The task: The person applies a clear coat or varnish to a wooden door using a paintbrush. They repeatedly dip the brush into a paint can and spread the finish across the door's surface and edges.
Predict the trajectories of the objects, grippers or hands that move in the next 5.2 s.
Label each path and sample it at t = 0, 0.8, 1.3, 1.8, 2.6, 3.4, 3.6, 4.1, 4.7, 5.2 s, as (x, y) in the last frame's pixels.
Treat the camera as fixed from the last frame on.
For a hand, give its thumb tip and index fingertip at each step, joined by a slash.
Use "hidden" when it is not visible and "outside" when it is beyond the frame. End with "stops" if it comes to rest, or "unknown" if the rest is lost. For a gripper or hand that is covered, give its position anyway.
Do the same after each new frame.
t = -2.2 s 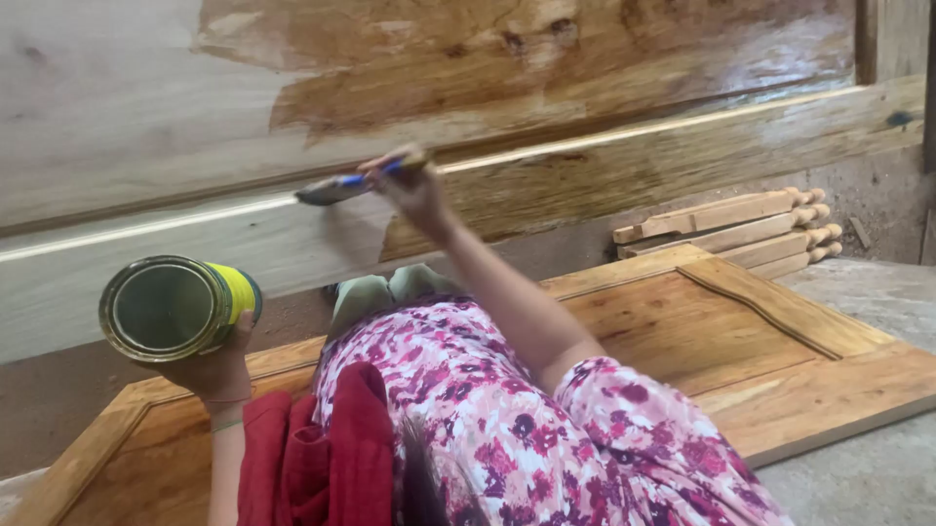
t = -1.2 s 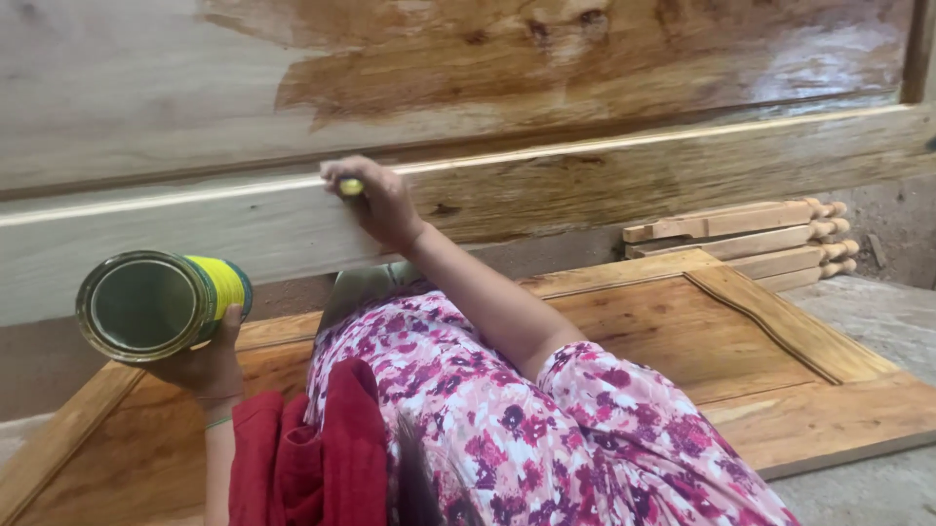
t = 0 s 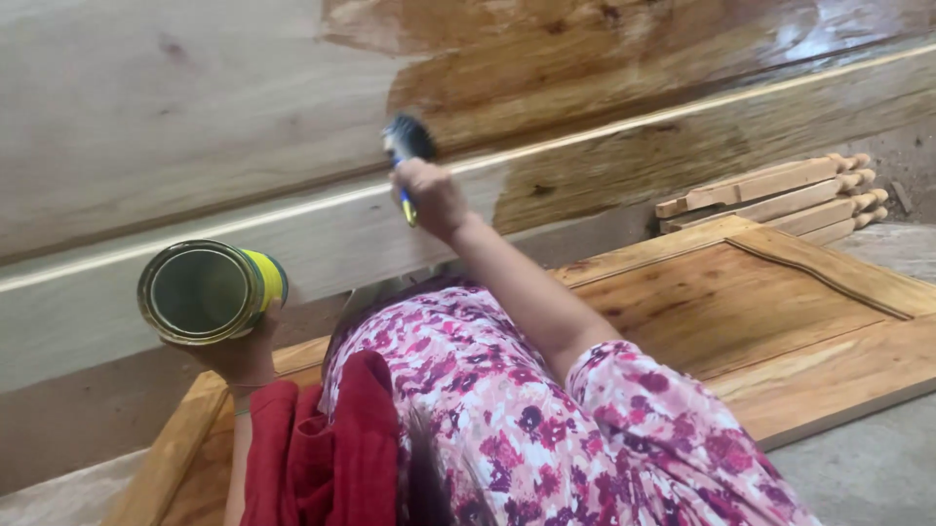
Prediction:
yellow and green varnish can: (212, 292) (112, 269) (104, 259) (104, 255) (113, 263) (191, 260) (224, 257) (280, 274) (328, 271) (346, 273)
blue and yellow handled paintbrush: (404, 164) (450, 143) (581, 134) (416, 129) (408, 195) (510, 262) (539, 250) (632, 222) (587, 256) (660, 231)
left hand: (277, 296)/(174, 297) (187, 292)/(66, 266) (180, 284)/(59, 259) (180, 280)/(59, 259) (187, 289)/(69, 263) (252, 294)/(143, 251) (277, 284)/(180, 245) (340, 299)/(280, 263) (382, 294)/(312, 268) (401, 290)/(338, 265)
right hand: (394, 179)/(399, 180) (441, 148)/(444, 153) (584, 120)/(579, 122) (423, 95)/(431, 106) (412, 176)/(416, 189) (526, 256)/(522, 267) (549, 243)/(544, 251) (641, 216)/(635, 226) (588, 259)/(590, 266) (655, 236)/(655, 241)

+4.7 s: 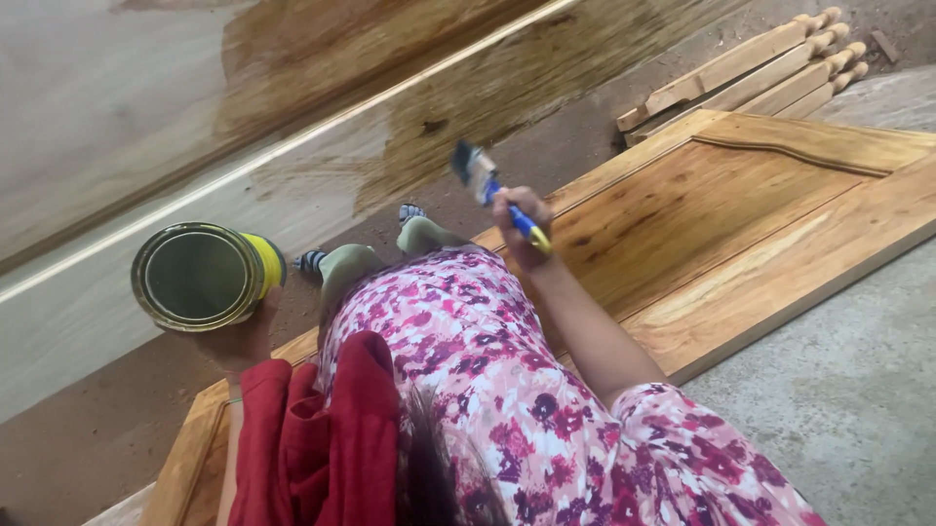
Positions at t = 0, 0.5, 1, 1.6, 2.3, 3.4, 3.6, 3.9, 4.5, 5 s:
yellow and green varnish can: (205, 275) (227, 272) (235, 270) (235, 280) (305, 242) (310, 234) (311, 229) (274, 240) (240, 258) (221, 279)
blue and yellow handled paintbrush: (493, 191) (570, 143) (435, 162) (702, 44) (319, 227) (349, 215) (378, 203) (448, 177) (598, 108) (418, 186)
left hand: (280, 284)/(184, 275) (301, 275)/(213, 265) (305, 274)/(217, 270) (300, 291)/(192, 297) (358, 257)/(249, 238) (353, 256)/(263, 231) (355, 253)/(262, 229) (319, 254)/(216, 250) (308, 260)/(191, 276) (283, 267)/(178, 301)
right hand: (494, 194)/(499, 201) (566, 151)/(568, 156) (422, 181)/(426, 179) (702, 30)/(704, 39) (314, 240)/(318, 231) (346, 221)/(358, 219) (372, 204)/(382, 207) (459, 166)/(463, 171) (591, 116)/(590, 123) (424, 202)/(425, 197)

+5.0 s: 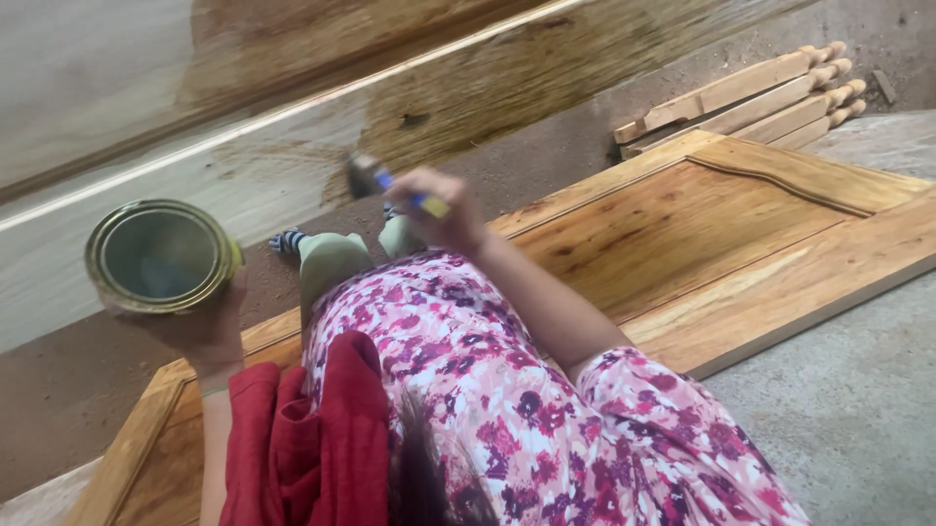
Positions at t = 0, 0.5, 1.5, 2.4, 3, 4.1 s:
yellow and green varnish can: (164, 259) (126, 286) (102, 294) (38, 282) (16, 288) outside
blue and yellow handled paintbrush: (388, 183) (721, 76) (500, 91) outside outside (188, 230)
left hand: (237, 252)/(109, 278) (205, 283)/(77, 310) (189, 289)/(42, 317) (109, 303)/outside (87, 318)/outside (5, 330)/outside
right hand: (392, 200)/(393, 195) (728, 62)/(726, 68) (504, 89)/(507, 85) outside outside (205, 214)/(222, 213)

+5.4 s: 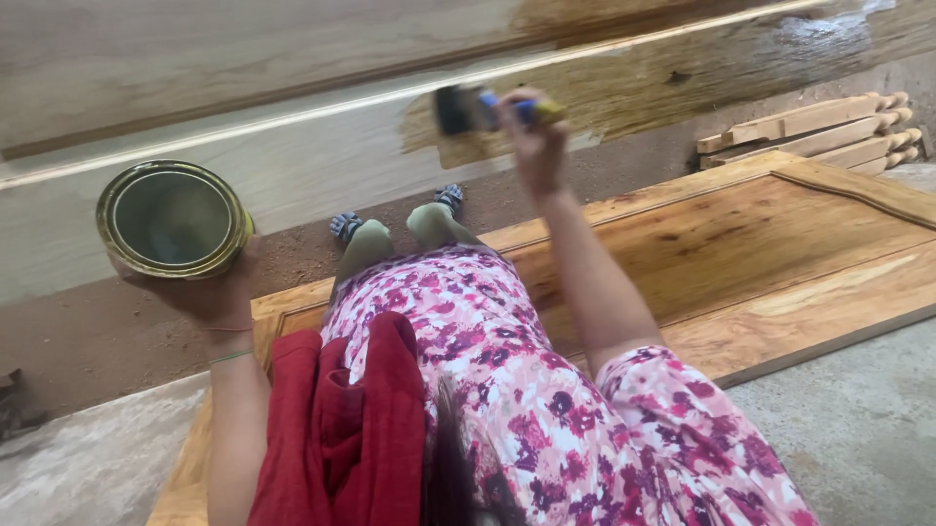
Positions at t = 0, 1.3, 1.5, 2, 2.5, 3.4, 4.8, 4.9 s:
yellow and green varnish can: (174, 221) (219, 190) (216, 195) (164, 214) (152, 208) (225, 205) (126, 185) (108, 185)
blue and yellow handled paintbrush: (491, 108) (689, 147) (530, 165) (536, 103) (443, 57) (420, 53) outside outside
left hand: (256, 232)/(117, 237) (295, 216)/(162, 198) (291, 215)/(162, 205) (246, 227)/(105, 225) (233, 224)/(91, 211) (297, 210)/(184, 226) (219, 198)/(67, 197) (193, 192)/(47, 190)
right hand: (499, 105)/(502, 101) (690, 147)/(687, 149) (516, 174)/(518, 172) (540, 96)/(542, 95) (445, 42)/(455, 17) (425, 45)/(437, 17) outside outside

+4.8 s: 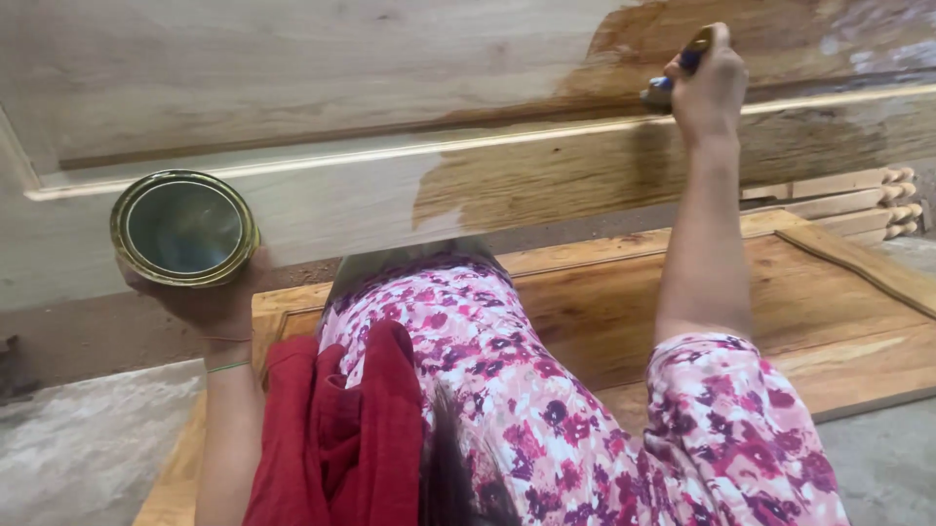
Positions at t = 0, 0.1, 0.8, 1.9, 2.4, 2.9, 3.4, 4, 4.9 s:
yellow and green varnish can: (184, 229) (165, 229) (169, 163) (205, 138) (242, 125) (225, 83) (106, 47) stops
blue and yellow handled paintbrush: (676, 73) (646, 73) (187, 170) (299, 120) (367, 120) (454, 96) (629, 85) (341, 35) outside
left hand: (262, 240)/(130, 239) (239, 231)/(114, 233) (233, 201)/(112, 133) (262, 181)/(143, 106) (282, 180)/(188, 84) (283, 139)/(161, 55) (199, 96)/(68, 58) (197, 162)/(48, 107) (208, 163)/(58, 110)
right hand: (663, 62)/(680, 50) (643, 53)/(657, 52) (208, 178)/(217, 160) (324, 109)/(336, 100) (423, 104)/(431, 117) (486, 86)/(498, 96) (639, 77)/(651, 81) (340, 48)/(348, 33) outside

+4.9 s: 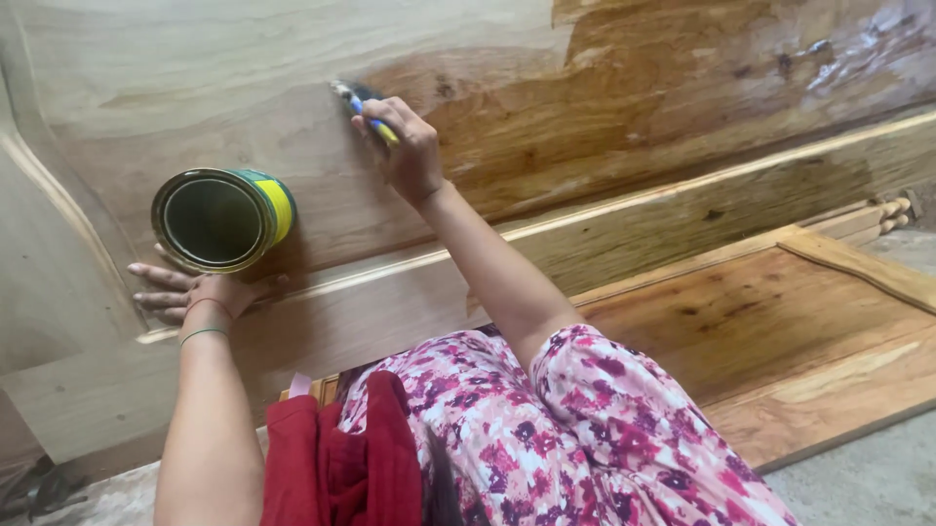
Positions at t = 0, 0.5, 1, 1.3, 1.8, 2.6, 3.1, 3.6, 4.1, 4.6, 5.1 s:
blue and yellow handled paintbrush: (363, 110) (648, 41) (322, 52) (555, 4) (350, 221) (531, 221) (632, 183) (416, 215) (535, 168) (324, 278) (460, 227)
left hand: (283, 274)/(156, 249) (289, 279)/(160, 247) (288, 277)/(163, 254) (286, 281)/(161, 253) (279, 286)/(156, 246) (287, 283)/(162, 250) (284, 281)/(161, 250) (287, 283)/(161, 253) (287, 293)/(162, 254) stops
right hand: (358, 119)/(362, 110) (657, 29)/(661, 31) (319, 60)/(320, 50) outside (351, 241)/(343, 239) (519, 230)/(522, 225) (636, 184)/(640, 183) (404, 230)/(406, 224) (535, 163)/(541, 166) (323, 294)/(314, 293) (453, 223)/(461, 222)

